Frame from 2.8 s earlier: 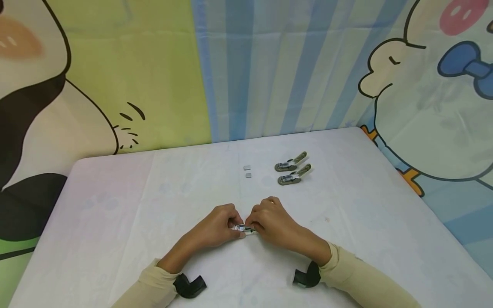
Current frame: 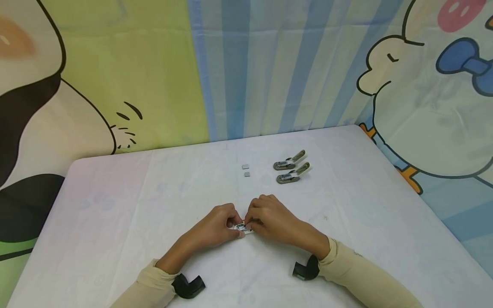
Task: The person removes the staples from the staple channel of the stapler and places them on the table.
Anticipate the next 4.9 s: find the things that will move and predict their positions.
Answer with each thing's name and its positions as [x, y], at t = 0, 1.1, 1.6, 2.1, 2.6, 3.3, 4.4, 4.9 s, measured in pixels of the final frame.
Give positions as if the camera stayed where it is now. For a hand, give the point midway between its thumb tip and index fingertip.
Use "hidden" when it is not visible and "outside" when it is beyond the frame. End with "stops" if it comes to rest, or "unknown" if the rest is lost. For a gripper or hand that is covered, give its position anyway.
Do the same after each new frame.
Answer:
right hand: [246, 226] [244, 227] [245, 225] [245, 226] [244, 223] [242, 223] [247, 191] [244, 184]

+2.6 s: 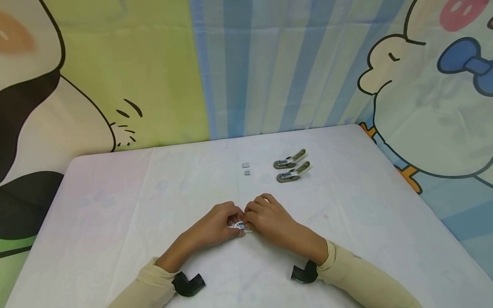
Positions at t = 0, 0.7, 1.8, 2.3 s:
right hand: [244, 222] [242, 221] [247, 190] [244, 183]

